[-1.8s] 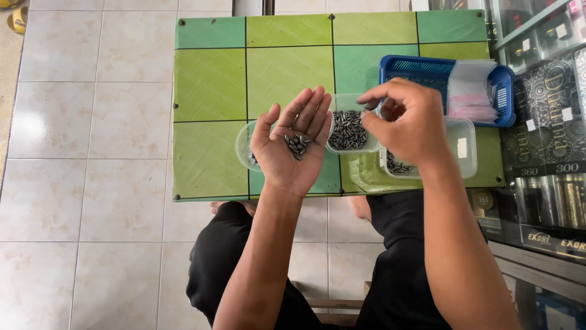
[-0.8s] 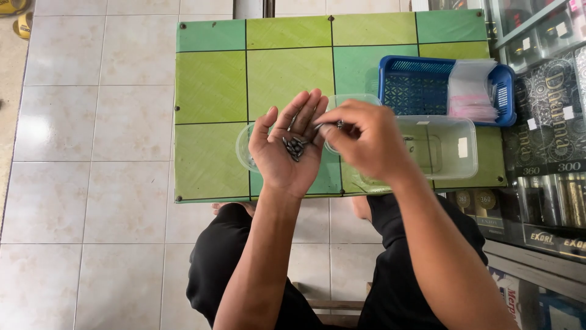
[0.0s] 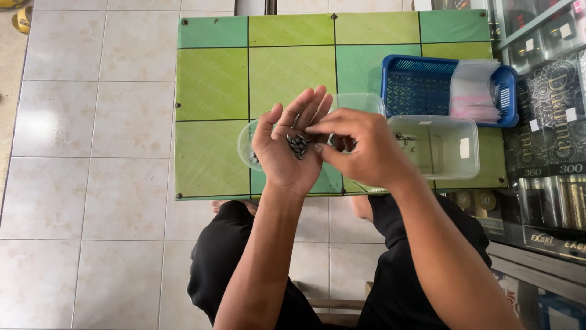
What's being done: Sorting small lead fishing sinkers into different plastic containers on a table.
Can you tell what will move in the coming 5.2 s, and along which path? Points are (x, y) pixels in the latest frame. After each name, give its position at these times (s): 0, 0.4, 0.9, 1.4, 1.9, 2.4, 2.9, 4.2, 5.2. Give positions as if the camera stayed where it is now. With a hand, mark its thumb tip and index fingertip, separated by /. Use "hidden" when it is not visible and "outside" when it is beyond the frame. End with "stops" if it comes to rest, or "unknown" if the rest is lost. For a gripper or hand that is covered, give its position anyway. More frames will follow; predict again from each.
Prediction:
left hand: (280, 107)/(309, 91) (279, 107)/(310, 92) (275, 107)/(307, 91) (279, 109)/(310, 95) (282, 115)/(303, 91) (287, 117)/(299, 91) (271, 112)/(303, 95) (274, 111)/(306, 92) (281, 109)/(312, 89)
right hand: (317, 146)/(307, 131) (316, 138)/(305, 126) (331, 134)/(326, 111) (296, 147)/(287, 148) (373, 113)/(364, 100) (340, 133)/(331, 112) (302, 140)/(297, 139) (307, 149)/(302, 135) (321, 136)/(298, 128)

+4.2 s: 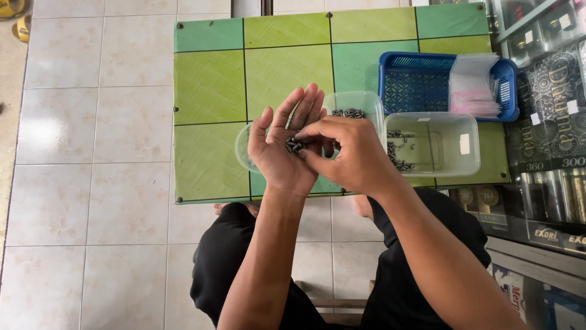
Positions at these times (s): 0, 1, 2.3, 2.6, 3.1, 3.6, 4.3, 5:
handful of small lead sinkers: (294, 145) (299, 146) (255, 145) (220, 153) (233, 157) (225, 158) (255, 154) (308, 144)
left hand: (268, 112)/(300, 92) (275, 110)/(306, 89) (217, 116)/(249, 88) (177, 129)/(206, 102) (201, 121)/(238, 103) (187, 126)/(218, 105) (236, 116)/(263, 103) (282, 101)/(321, 87)
right hand: (302, 149)/(296, 135) (316, 136)/(292, 128) (268, 140)/(264, 128) (273, 131)/(270, 118) (229, 160)/(220, 147) (267, 135)/(262, 121) (253, 158)/(243, 149) (332, 139)/(316, 126)

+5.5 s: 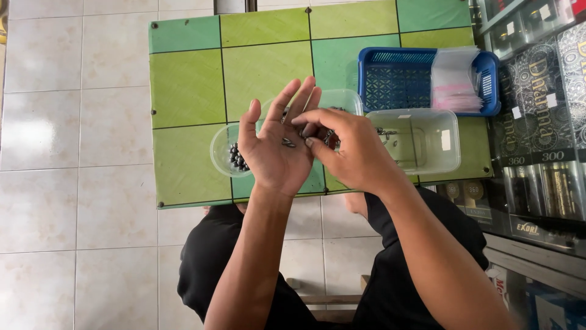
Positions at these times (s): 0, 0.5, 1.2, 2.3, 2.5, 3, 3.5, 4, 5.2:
handful of small lead sinkers: (288, 142) (285, 140) (278, 139) (273, 141) (276, 142) (279, 143) (283, 145) hidden hidden
left hand: (255, 103)/(296, 82) (248, 101)/(288, 79) (241, 101)/(280, 77) (236, 105)/(270, 83) (239, 103)/(275, 81) (244, 102)/(286, 82) (247, 103)/(283, 84) (245, 104)/(280, 77) (372, 175)/(378, 154)
right hand: (307, 140)/(294, 120) (318, 130)/(296, 122) (348, 112)/(343, 83) (334, 97)/(337, 76) (310, 112)/(304, 95) (283, 140)/(271, 132) (324, 111)/(319, 95) (289, 140)/(280, 135) (370, 161)/(397, 136)

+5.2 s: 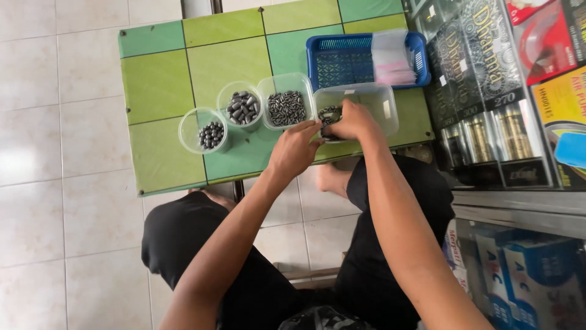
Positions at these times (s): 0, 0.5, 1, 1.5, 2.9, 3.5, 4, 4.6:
bunch of small oval lead sinkers: (330, 119) (330, 119) (330, 119) (330, 119) (330, 119) (332, 131) (331, 129) (323, 105)
left hand: (319, 142)/(322, 124) (314, 144)/(313, 137) (322, 152)/(317, 149) (317, 152)/(315, 148) (318, 149)/(318, 150) (320, 147)/(318, 145) (323, 142)/(325, 128) (313, 85)/(330, 91)
right hand: (320, 133)/(342, 112) (327, 141)/(339, 118) (330, 144)/(341, 128) (328, 134)/(331, 136) (331, 142)/(327, 126) (326, 139)/(325, 132) (328, 125)/(329, 118) (320, 97)/(315, 88)

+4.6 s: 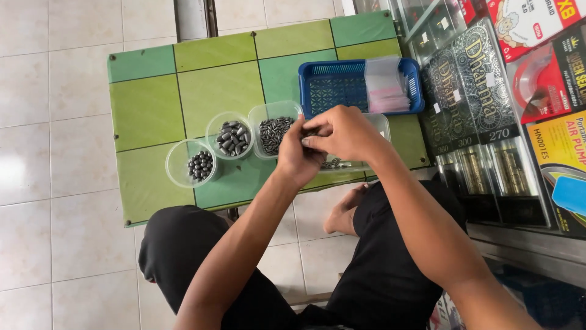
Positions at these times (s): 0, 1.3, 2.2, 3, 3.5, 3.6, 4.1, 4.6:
bunch of small oval lead sinkers: (310, 143) (298, 165) (298, 166) (289, 155) (288, 154) (288, 155) (285, 155) (291, 160)
left hand: (302, 116)/(319, 124) (300, 142)/(303, 158) (298, 144)/(304, 156) (277, 134)/(298, 131) (280, 130)/(302, 126) (284, 129)/(299, 127) (284, 135)/(295, 132) (288, 134)/(295, 151)
right hand: (306, 138)/(301, 126) (330, 163)/(323, 137) (307, 163)/(309, 141) (321, 138)/(323, 135) (286, 157)/(275, 143) (297, 161)/(275, 147) (340, 158)/(336, 138) (320, 157)/(319, 138)

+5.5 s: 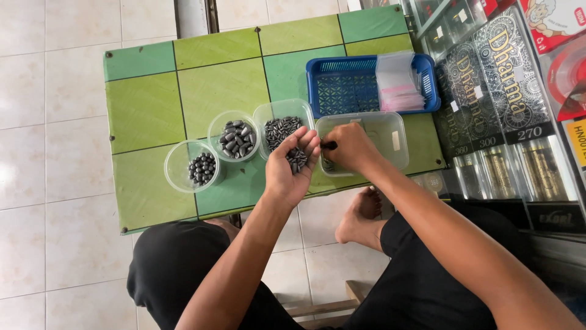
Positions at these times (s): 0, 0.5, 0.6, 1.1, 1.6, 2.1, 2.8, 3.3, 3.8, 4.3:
left hand: (295, 141)/(305, 130) (284, 137)/(300, 130) (283, 137)/(299, 129) (295, 132)/(317, 127) (295, 145)/(304, 134) (302, 155)/(312, 141) (304, 154)/(314, 142) (304, 154)/(315, 143) (305, 154)/(316, 144) (292, 144)/(309, 137)
right hand: (322, 148)/(325, 146) (327, 134)/(331, 132) (331, 133)/(332, 126) (303, 158)/(293, 148) (349, 139)/(339, 128) (327, 158)/(319, 132) (331, 164)/(322, 135) (322, 166)/(319, 137) (323, 153)/(325, 148) (323, 144)/(327, 146)

